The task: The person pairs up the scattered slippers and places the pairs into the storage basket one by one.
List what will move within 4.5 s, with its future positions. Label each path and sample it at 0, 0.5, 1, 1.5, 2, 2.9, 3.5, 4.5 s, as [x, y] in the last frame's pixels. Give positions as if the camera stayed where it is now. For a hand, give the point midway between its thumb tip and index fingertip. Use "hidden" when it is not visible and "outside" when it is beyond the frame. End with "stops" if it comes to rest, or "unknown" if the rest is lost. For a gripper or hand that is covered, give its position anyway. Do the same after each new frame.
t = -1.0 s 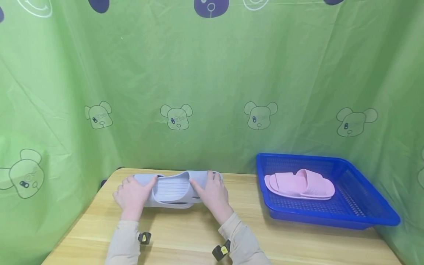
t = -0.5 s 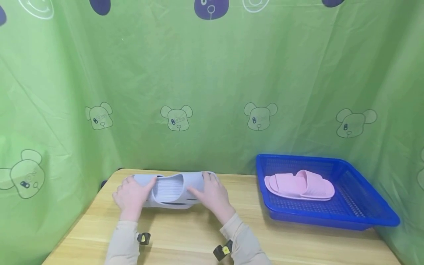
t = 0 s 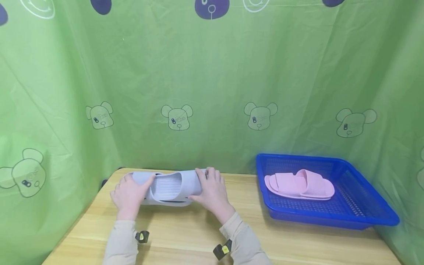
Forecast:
left hand: [154, 175] [156, 174] [158, 174] [159, 174] [160, 173] [163, 174] unknown

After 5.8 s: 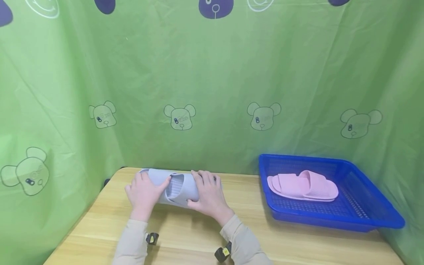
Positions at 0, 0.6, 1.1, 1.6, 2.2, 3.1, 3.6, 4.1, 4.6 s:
pair of gray slippers: [180, 188] [184, 186] [188, 184] [193, 182] [198, 179] [204, 177] [212, 176] [223, 175] [232, 174]
left hand: [169, 176] [172, 175] [176, 173] [179, 173] [183, 173] [187, 174] [188, 176] [191, 180] [196, 182]
right hand: [201, 184] [204, 182] [207, 180] [213, 177] [219, 174] [225, 172] [233, 171] [244, 171] [253, 170]

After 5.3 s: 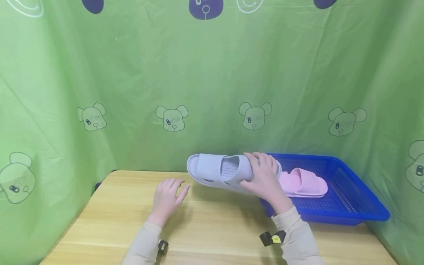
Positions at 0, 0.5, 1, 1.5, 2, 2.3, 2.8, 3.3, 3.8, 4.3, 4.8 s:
pair of gray slippers: [233, 172] [241, 171] [249, 170] [258, 171] [272, 172] [278, 173] [288, 174] [298, 176] [307, 179] [314, 180] [321, 183]
left hand: [198, 183] [201, 182] [206, 182] [214, 182] [223, 182] [229, 182] [234, 182] [241, 182] [247, 184] [255, 185] [261, 185]
right hand: [254, 167] [261, 166] [269, 165] [279, 165] [293, 166] [300, 167] [308, 168] [318, 170] [328, 173] [335, 174] [341, 175]

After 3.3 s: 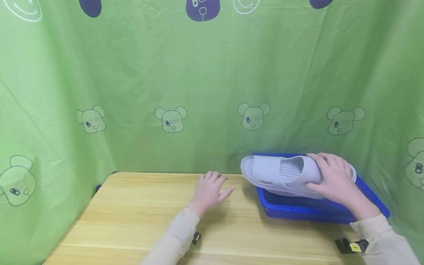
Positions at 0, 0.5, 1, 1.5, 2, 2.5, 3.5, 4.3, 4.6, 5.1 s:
pair of gray slippers: [297, 175] [307, 178] [313, 180] [320, 182] [322, 182] [323, 183] [318, 187] [317, 189] stops
left hand: [240, 182] [247, 184] [254, 185] [261, 185] [268, 187] [272, 184] unknown
right hand: [317, 169] [327, 172] [334, 173] [340, 174] [343, 174] [342, 174] [335, 179] [333, 182] stops

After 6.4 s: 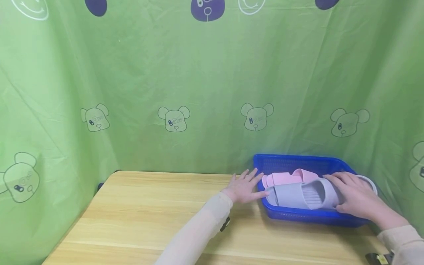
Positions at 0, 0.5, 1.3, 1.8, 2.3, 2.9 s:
right hand: [338, 191] [331, 190] [329, 187] [332, 189] stops

